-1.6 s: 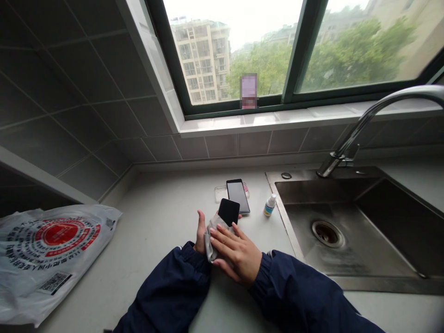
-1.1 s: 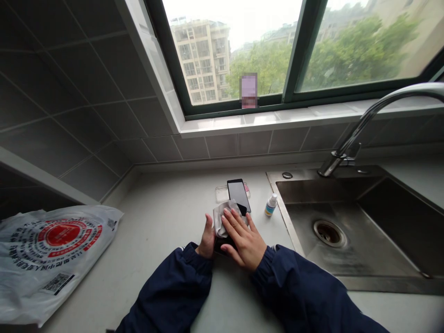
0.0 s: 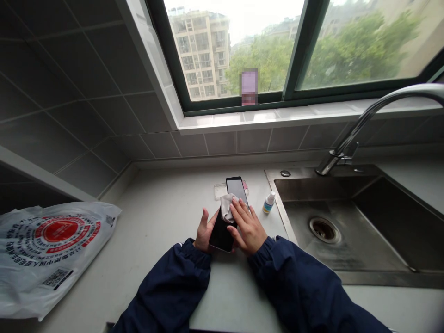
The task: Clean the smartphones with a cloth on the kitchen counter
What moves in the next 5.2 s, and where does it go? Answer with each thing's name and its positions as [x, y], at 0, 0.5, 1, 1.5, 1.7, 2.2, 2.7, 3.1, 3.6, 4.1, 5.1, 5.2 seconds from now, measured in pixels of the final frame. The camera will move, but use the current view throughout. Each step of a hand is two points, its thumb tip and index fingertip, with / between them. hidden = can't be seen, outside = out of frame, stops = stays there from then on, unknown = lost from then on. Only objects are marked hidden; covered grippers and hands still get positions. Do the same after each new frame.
lavender smartphone: [224, 228] [224, 226] [223, 225] [222, 220] [219, 214] [220, 215] [221, 214] [221, 215] [222, 214] [221, 210] [225, 227] [225, 228]
light gray cleaning cloth: [230, 208] [230, 208] [229, 208] [221, 224] [217, 228] [215, 233] [215, 231] [219, 227] [219, 226] [218, 220] [229, 209] [230, 210]
left hand: [206, 207]/[227, 202] [210, 206]/[229, 201] [211, 206]/[229, 200] [207, 205]/[225, 200] [201, 205]/[222, 200] [202, 204]/[224, 201] [204, 203]/[224, 200] [207, 204]/[226, 200] [208, 205]/[226, 201] [208, 205]/[224, 200] [216, 215]/[228, 204] [216, 215]/[229, 205]
right hand: [231, 225]/[230, 204] [233, 224]/[230, 205] [232, 228]/[228, 209] [228, 238]/[220, 222] [223, 249]/[215, 233] [222, 251]/[213, 238] [224, 244]/[214, 235] [227, 238]/[217, 228] [228, 238]/[218, 229] [228, 238]/[218, 226] [231, 228]/[231, 205] [231, 228]/[231, 205]

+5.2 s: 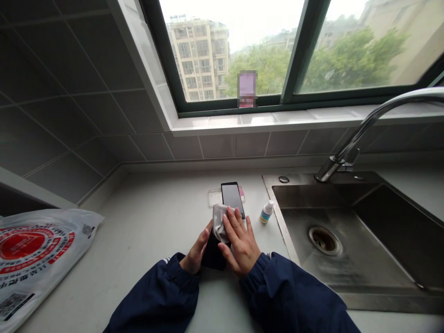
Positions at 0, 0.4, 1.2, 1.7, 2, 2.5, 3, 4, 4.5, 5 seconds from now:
lavender smartphone: [216, 242] [215, 243] [208, 225] [211, 225] [215, 227] [219, 236] [216, 246] [212, 236] [209, 231] [208, 229]
light gray cleaning cloth: [223, 221] [221, 222] [207, 242] [208, 240] [211, 233] [218, 230] [223, 225] [221, 231] [216, 231] [209, 244]
left hand: [207, 227]/[223, 214] [205, 225]/[222, 214] [184, 214]/[210, 208] [185, 217]/[210, 209] [189, 220]/[215, 210] [198, 228]/[222, 218] [203, 233]/[224, 218] [195, 219]/[216, 208] [191, 215]/[211, 207] [188, 215]/[213, 209]
right hand: [224, 242]/[225, 215] [216, 250]/[217, 220] [204, 285]/[196, 256] [203, 279]/[197, 249] [205, 270]/[202, 238] [213, 254]/[213, 223] [221, 241]/[224, 213] [223, 240]/[222, 216] [219, 254]/[211, 234] [209, 280]/[198, 262]

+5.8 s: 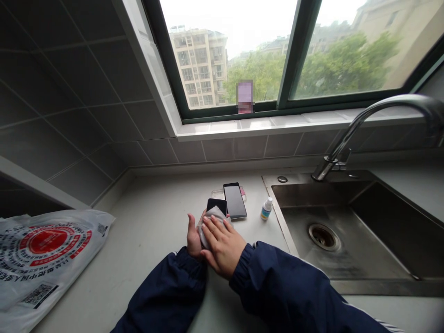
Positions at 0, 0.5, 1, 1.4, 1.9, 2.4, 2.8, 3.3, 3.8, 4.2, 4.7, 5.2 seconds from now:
lavender smartphone: [214, 220] [212, 229] [215, 223] [214, 221] [214, 223] [213, 224] [214, 229] [213, 222] [212, 218] [214, 215] [218, 209] [217, 209]
light gray cleaning cloth: [212, 224] [212, 205] [212, 215] [213, 230] [219, 239] [216, 222] [215, 204] [210, 220] [211, 227] [218, 223] [225, 235] [229, 237]
left hand: [191, 213]/[216, 206] [193, 213]/[210, 203] [192, 214]/[211, 204] [193, 212]/[214, 206] [193, 212]/[217, 206] [193, 213]/[212, 205] [195, 213]/[210, 204] [190, 213]/[214, 205] [189, 213]/[210, 206] [189, 212]/[210, 201] [202, 210]/[209, 206] [203, 210]/[206, 206]
right hand: [201, 253]/[202, 225] [206, 214]/[206, 198] [203, 235]/[204, 213] [209, 256]/[206, 231] [224, 266]/[215, 240] [214, 243]/[213, 219] [209, 219]/[212, 200] [204, 243]/[201, 222] [216, 245]/[205, 235] [224, 237]/[213, 223] [229, 227]/[226, 214] [234, 219]/[228, 212]

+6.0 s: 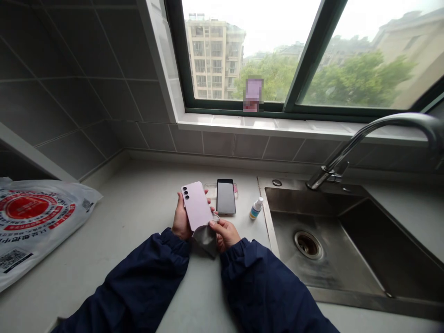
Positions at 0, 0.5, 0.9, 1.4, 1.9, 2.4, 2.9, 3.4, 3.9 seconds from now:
lavender smartphone: [198, 206] [197, 208] [202, 213] [201, 213] [199, 211] [203, 216] [206, 217] [207, 217] [203, 218]
light gray cleaning cloth: [205, 240] [224, 222] [223, 207] [208, 219] [204, 220] [206, 208] [209, 207] [208, 207] [196, 201]
left hand: [184, 192]/[208, 190] [185, 194]/[207, 195] [190, 197]/[213, 199] [189, 198]/[212, 199] [186, 199]/[209, 198] [193, 201]/[211, 201] [197, 200]/[215, 201] [198, 202]/[216, 199] [198, 205]/[206, 195]
right hand: [210, 222]/[207, 220] [229, 210]/[224, 208] [223, 219]/[221, 202] [200, 241]/[194, 227] [204, 234]/[200, 228] [198, 242]/[199, 218] [202, 238]/[201, 215] [200, 235]/[202, 211] [194, 222]/[195, 200]

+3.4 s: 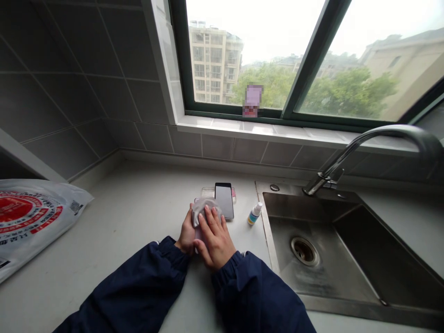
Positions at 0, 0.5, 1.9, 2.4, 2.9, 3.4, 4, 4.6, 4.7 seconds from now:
lavender smartphone: [204, 222] [200, 223] [200, 226] [199, 218] [202, 221] [203, 230] [202, 224] [194, 214] [194, 215]
light gray cleaning cloth: [206, 211] [194, 204] [198, 201] [200, 220] [207, 214] [210, 209] [205, 211] [194, 230] [195, 230]
left hand: [196, 205]/[213, 203] [195, 209]/[204, 198] [197, 205]/[209, 197] [191, 202]/[211, 205] [195, 202]/[212, 204] [201, 206]/[218, 207] [198, 205]/[215, 206] [185, 202]/[203, 201] [184, 202]/[203, 201]
right hand: [197, 240]/[199, 215] [191, 227]/[192, 204] [193, 224]/[193, 202] [195, 250]/[194, 228] [194, 252]/[194, 225] [199, 243]/[205, 215] [197, 247]/[194, 224] [194, 254]/[187, 245] [195, 253]/[188, 245]

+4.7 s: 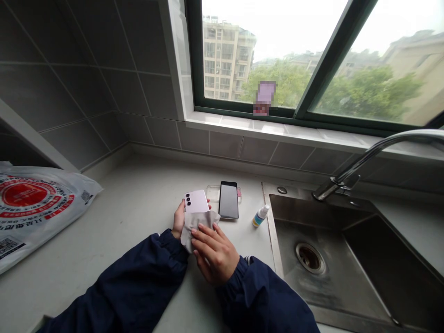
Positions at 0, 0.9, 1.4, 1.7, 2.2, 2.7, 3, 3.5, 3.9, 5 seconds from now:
lavender smartphone: [198, 213] [208, 231] [209, 231] [206, 217] stops
light gray cleaning cloth: [198, 228] [215, 209] [215, 211] [207, 219] [208, 223] stops
left hand: [189, 199]/[208, 200] [206, 209]/[223, 205] [206, 207]/[225, 206] [199, 203]/[222, 212] [201, 201]/[225, 209] stops
right hand: [198, 252]/[191, 243] [207, 240]/[208, 214] [203, 240]/[207, 214] [201, 248]/[195, 235] [204, 243]/[198, 236] stops

